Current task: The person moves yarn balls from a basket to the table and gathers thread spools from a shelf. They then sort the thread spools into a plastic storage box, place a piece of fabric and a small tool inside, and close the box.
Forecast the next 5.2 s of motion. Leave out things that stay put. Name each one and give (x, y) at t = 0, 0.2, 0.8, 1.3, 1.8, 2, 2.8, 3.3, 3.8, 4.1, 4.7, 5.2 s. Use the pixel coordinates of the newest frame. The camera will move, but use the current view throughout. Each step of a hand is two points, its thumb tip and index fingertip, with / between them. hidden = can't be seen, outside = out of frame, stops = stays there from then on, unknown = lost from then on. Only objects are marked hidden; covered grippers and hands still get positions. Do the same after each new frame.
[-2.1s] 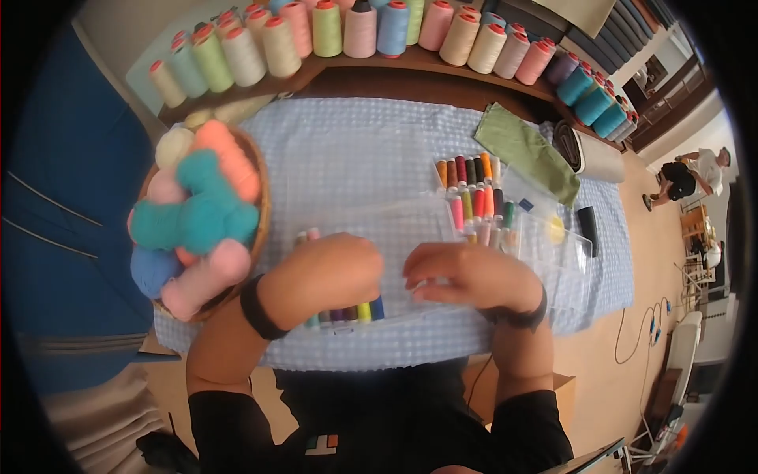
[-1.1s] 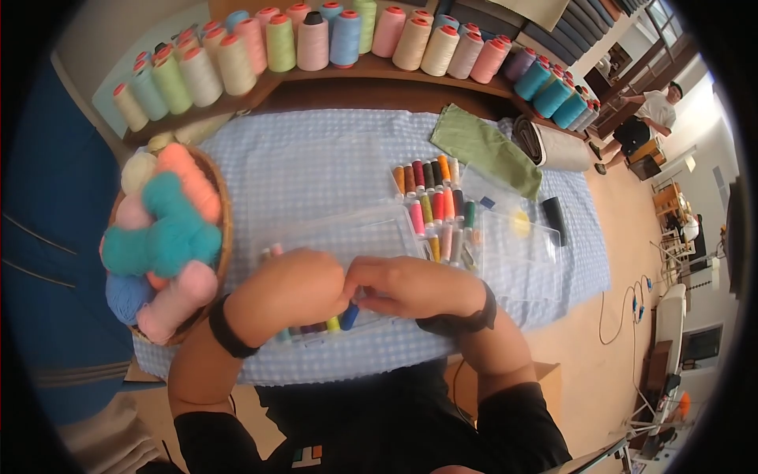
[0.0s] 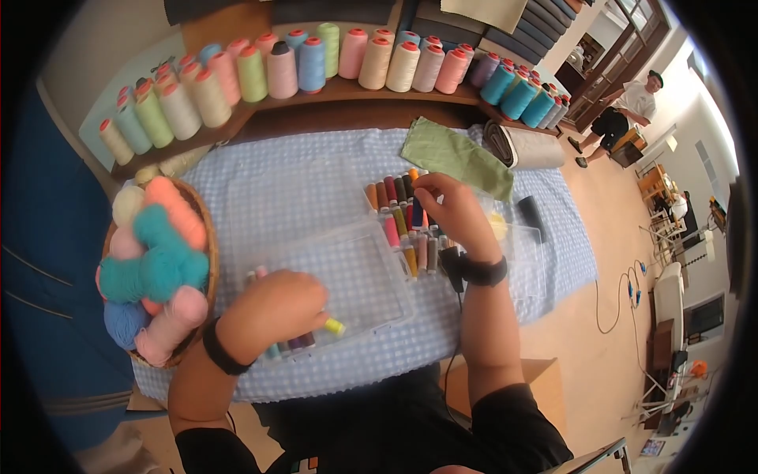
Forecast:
bright yellow thread spool: (333, 325) (333, 325) (333, 325) hidden hidden hidden hidden hidden hidden (420, 219) stops
left hand: (203, 300)/(194, 286) (199, 300)/(193, 287) (196, 301)/(192, 293) (198, 301)/(195, 298) (208, 291)/(198, 275) (205, 296)/(195, 264) (202, 305)/(189, 279) (204, 312)/(191, 287) (199, 310)/(185, 286) (211, 283)/(198, 266) (266, 365)/(264, 363) (273, 360)/(270, 363)
right hand: (420, 192)/(418, 187) (413, 201)/(414, 199) (393, 230)/(395, 225) (349, 343)/(328, 332) (349, 345)/(331, 334) (350, 340)/(341, 329) (421, 204)/(418, 204) (419, 208)/(416, 206) (420, 207)/(416, 202) (411, 201)/(412, 197) (380, 232)/(382, 230) (309, 318)/(312, 305)

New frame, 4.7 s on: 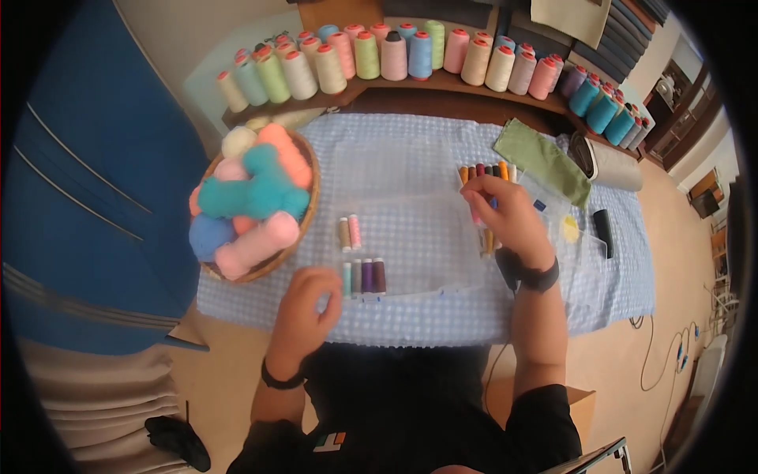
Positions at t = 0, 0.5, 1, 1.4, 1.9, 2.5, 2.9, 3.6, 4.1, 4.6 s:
dark brown thread spool: (379, 276) (379, 276) (379, 276) (383, 278) (489, 155) (499, 170) stops
purple thread spool: (367, 276) (367, 276) (367, 276) (367, 276) (367, 276) (367, 276) (367, 276) (367, 276) (376, 279) (497, 131)
left hand: (337, 295)/(337, 290) (343, 297)/(340, 297) (344, 298)/(343, 298) (345, 298)/(342, 301) (346, 297)/(343, 299) (349, 296)/(348, 298) (349, 295)/(346, 285) (360, 298)/(358, 294) stops
right hand: (467, 196)/(469, 196) (388, 263)/(394, 255) (388, 270)/(389, 260) (380, 266)/(387, 257) (500, 145)/(503, 141) (502, 151)/(501, 151) (473, 154)/(474, 149) (387, 278)/(372, 269) (388, 269)/(389, 268) (510, 135)/(503, 124)

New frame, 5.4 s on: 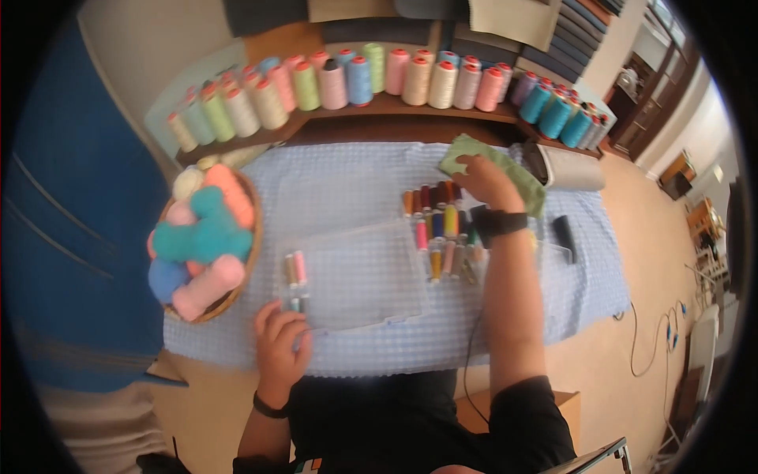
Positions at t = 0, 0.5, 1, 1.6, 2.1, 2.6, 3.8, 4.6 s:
gray thread spool: (304, 305) (304, 305) hidden hidden hidden (437, 198) (431, 196) (431, 196)
left hand: (307, 334)/(304, 329) (311, 332)/(300, 317) stops
right hand: (456, 173)/(459, 165) (348, 267)/(340, 252) (338, 308)/(316, 309) (335, 319)/(323, 323) (339, 307)/(333, 304) (437, 174)/(431, 176) (344, 275)/(332, 265) (329, 294)/(331, 287)

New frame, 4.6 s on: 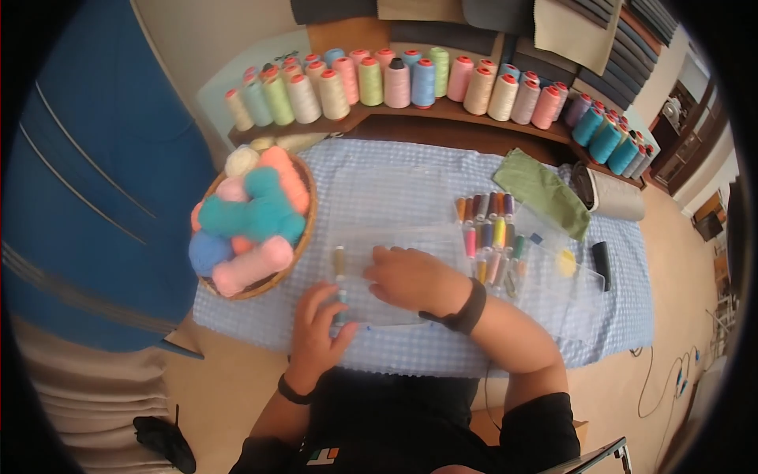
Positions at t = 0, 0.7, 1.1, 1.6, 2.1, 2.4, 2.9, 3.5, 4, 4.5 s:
right hand: (375, 288)/(378, 281) (494, 182)/(493, 180) (503, 202)/(497, 198) (494, 187)/(491, 184) (421, 239)/(422, 229) (383, 285)/(389, 279) (380, 300)/(376, 292) (374, 313)/(350, 310) (376, 316)/(362, 317) (378, 317)/(380, 316)

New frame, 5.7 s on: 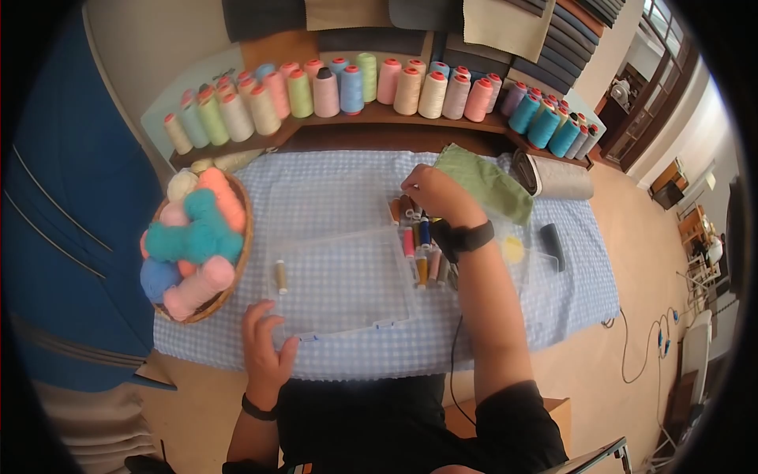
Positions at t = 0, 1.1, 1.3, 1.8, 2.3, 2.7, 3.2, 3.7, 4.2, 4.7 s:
khaki thread spool: (281, 276) (281, 276) (281, 276) (304, 279) (313, 300) (316, 294) (384, 201) (463, 178) (454, 219) (449, 226)
left hand: (295, 335)/(279, 321) (305, 334)/(285, 307) (314, 326)/(286, 291) (322, 319)/(295, 282) (308, 336)/(284, 293) (308, 342)/(280, 300) stops
right hand: (411, 189)/(406, 190) (372, 206)/(374, 203) (374, 201)/(375, 198) (350, 229)/(358, 229) (334, 307)/(328, 305) (332, 308)/(328, 302) (397, 212)/(396, 197) (453, 188)/(457, 183) (450, 204)/(452, 204) (443, 209)/(453, 208)

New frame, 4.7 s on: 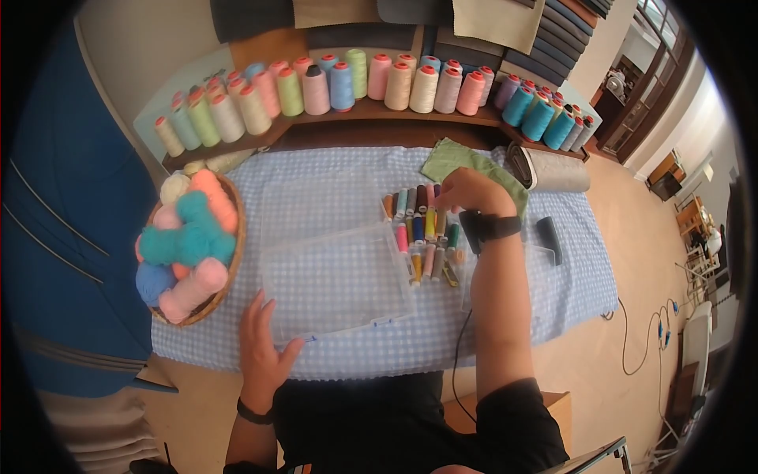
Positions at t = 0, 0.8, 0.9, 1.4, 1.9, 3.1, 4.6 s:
teal yarn skein: (169, 245) (169, 245) (169, 245) (169, 245) (169, 245) (169, 245) (173, 226)
right hand: (436, 204)/(446, 204) (436, 206)/(445, 204) (434, 204)/(446, 204) (429, 157)/(441, 172) (427, 132)/(447, 161) (446, 146)/(477, 176) (424, 159)/(457, 184)

